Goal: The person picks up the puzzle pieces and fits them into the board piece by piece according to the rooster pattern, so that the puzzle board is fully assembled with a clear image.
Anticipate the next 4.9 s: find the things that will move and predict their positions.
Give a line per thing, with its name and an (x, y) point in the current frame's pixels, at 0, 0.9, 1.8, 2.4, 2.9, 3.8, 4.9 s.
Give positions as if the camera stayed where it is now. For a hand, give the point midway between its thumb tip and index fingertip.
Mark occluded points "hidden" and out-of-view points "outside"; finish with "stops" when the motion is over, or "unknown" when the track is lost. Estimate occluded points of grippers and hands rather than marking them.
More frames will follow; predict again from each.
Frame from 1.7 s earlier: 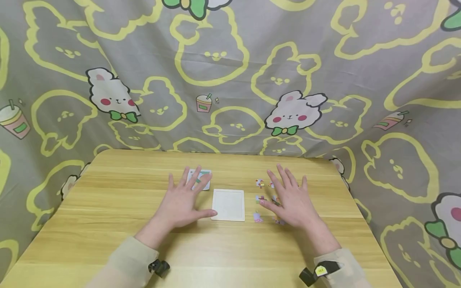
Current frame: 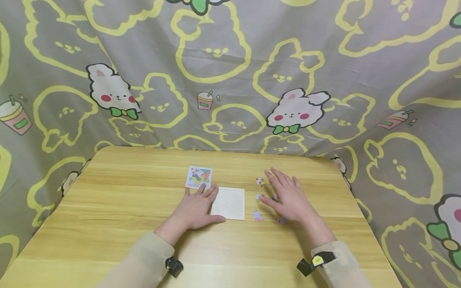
white puzzle piece with red and purple rooster head: (260, 182) (260, 182) (260, 182) (260, 182) (259, 182) (252, 182) (242, 184)
right hand: (264, 185) (261, 182) (259, 182) (258, 184) (258, 183) (253, 182) (243, 185)

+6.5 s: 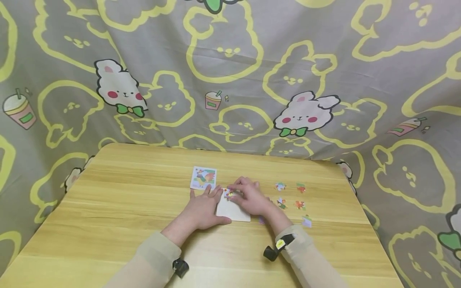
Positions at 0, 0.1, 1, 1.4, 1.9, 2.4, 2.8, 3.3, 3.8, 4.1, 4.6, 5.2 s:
right hand: (228, 194) (227, 195) (226, 196) (226, 196) (226, 196) (227, 194) (239, 191) (258, 188) (272, 186) (276, 186) (280, 186) (282, 187)

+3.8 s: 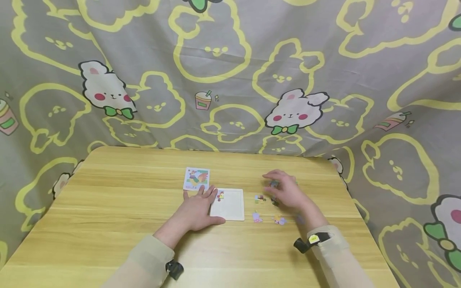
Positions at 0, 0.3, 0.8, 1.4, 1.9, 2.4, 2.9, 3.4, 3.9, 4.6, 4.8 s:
light blue and teal puzzle piece: (274, 184) (274, 184) (274, 184) (274, 184) (274, 185) (273, 185) (266, 184) (252, 188) (238, 193) (230, 194) (229, 194)
right hand: (264, 184) (268, 184) (273, 184) (275, 185) (273, 186) (273, 186) (264, 186) (250, 192) (236, 195) (226, 196) (225, 196)

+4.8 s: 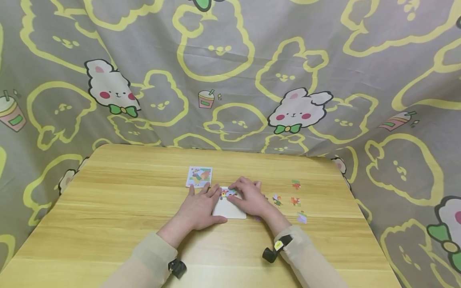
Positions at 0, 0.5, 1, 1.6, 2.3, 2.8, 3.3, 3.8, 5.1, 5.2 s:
right hand: (228, 194) (227, 194) (228, 194) (228, 193) (235, 191) (263, 189) (285, 186) (297, 187) stops

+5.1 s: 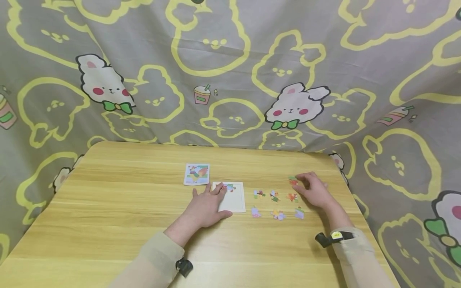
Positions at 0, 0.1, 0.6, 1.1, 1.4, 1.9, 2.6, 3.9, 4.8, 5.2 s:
green and orange-red puzzle piece: (294, 182) (294, 182) (291, 181) (291, 178) (290, 178) (276, 179) (258, 183) (240, 187) stops
right hand: (296, 182) (297, 183) (293, 180) (293, 179) (291, 179) (277, 180) (258, 183) (241, 187) (238, 188) (237, 189)

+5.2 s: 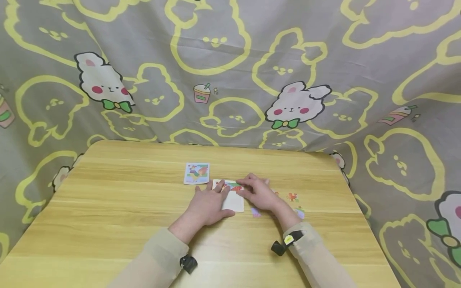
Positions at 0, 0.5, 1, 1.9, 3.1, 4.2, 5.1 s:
left hand: (232, 200) (235, 200) (236, 200) (236, 199) (232, 200) (221, 202) (223, 202)
right hand: (237, 188) (237, 188) (237, 189) (237, 189) (237, 190) (256, 196) (256, 197)

